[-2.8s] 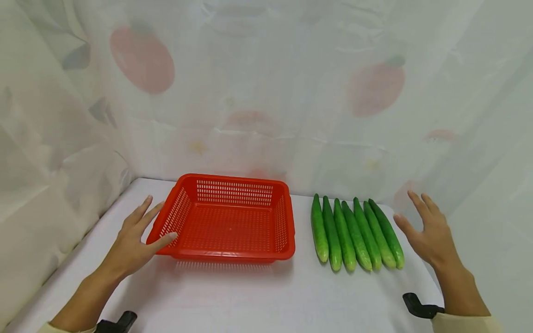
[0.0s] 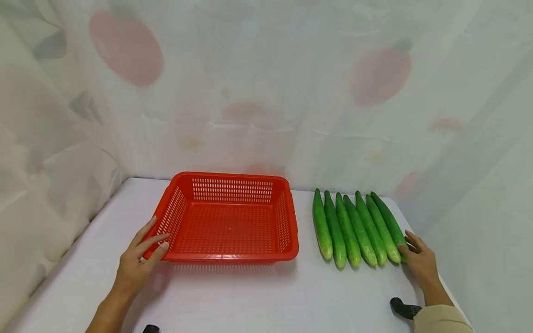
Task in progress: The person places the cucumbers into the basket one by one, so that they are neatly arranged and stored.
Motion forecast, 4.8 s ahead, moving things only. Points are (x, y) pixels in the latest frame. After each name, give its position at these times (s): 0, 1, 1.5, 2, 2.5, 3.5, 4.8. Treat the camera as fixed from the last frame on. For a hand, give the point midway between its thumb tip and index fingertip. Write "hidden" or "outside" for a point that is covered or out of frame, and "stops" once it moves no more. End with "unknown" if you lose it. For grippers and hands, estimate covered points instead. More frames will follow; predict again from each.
dark green cucumber: (393, 227) (401, 225) (408, 218) (399, 207) (387, 199) (352, 197) (299, 208)
right hand: (400, 238) (419, 240) (429, 236) (422, 224) (416, 215) (386, 210) (333, 213)

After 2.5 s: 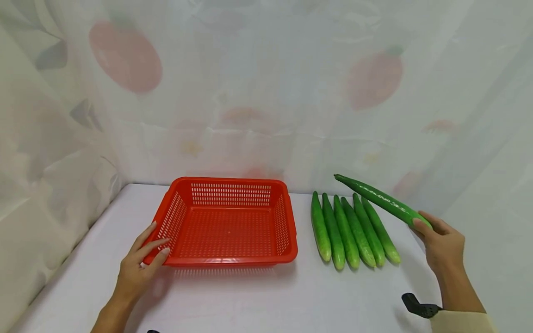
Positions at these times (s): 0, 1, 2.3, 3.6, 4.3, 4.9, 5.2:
dark green cucumber: (384, 201) (349, 199) (297, 210) (241, 239) (234, 248) (230, 250) (228, 252)
right hand: (412, 215) (383, 211) (330, 215) (267, 233) (248, 244) (243, 248) (242, 251)

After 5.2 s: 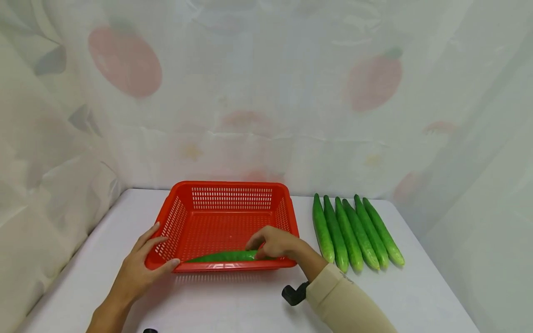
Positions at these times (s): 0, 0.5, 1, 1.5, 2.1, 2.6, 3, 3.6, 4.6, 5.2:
right hand: (243, 255) (240, 253) (239, 243) (250, 236) (273, 236) (302, 230) (329, 227) (371, 223) (395, 229) (396, 235)

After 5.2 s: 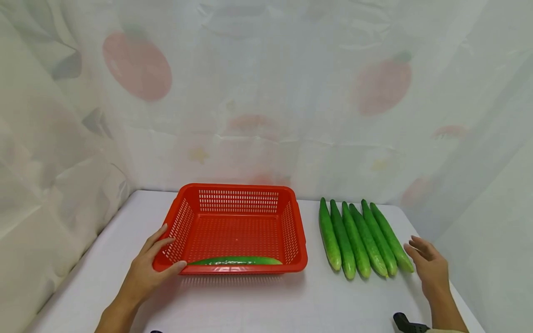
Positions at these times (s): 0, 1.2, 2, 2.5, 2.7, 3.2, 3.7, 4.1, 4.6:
green cucumber: (391, 237) (390, 236) (398, 236) (403, 230) (403, 227) (394, 217) (383, 210) (367, 203) (341, 200)
right hand: (405, 241) (396, 251) (412, 253) (418, 249) (419, 246) (412, 238) (402, 230) (390, 225) (366, 217)

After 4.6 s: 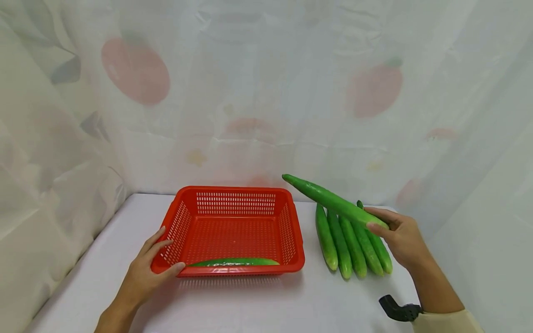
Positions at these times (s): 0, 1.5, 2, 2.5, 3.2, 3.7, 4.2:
green cucumber: (336, 203) (260, 220) (244, 231) (236, 238) (230, 248) stops
right hand: (361, 218) (285, 224) (265, 230) (256, 234) (248, 242) stops

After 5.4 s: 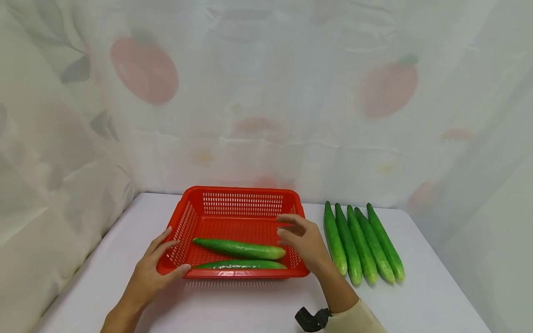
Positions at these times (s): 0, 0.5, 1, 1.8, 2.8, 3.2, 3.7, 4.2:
right hand: (272, 225) (291, 232) (319, 229) (368, 235) (400, 245) (400, 249) (394, 253) (395, 257)

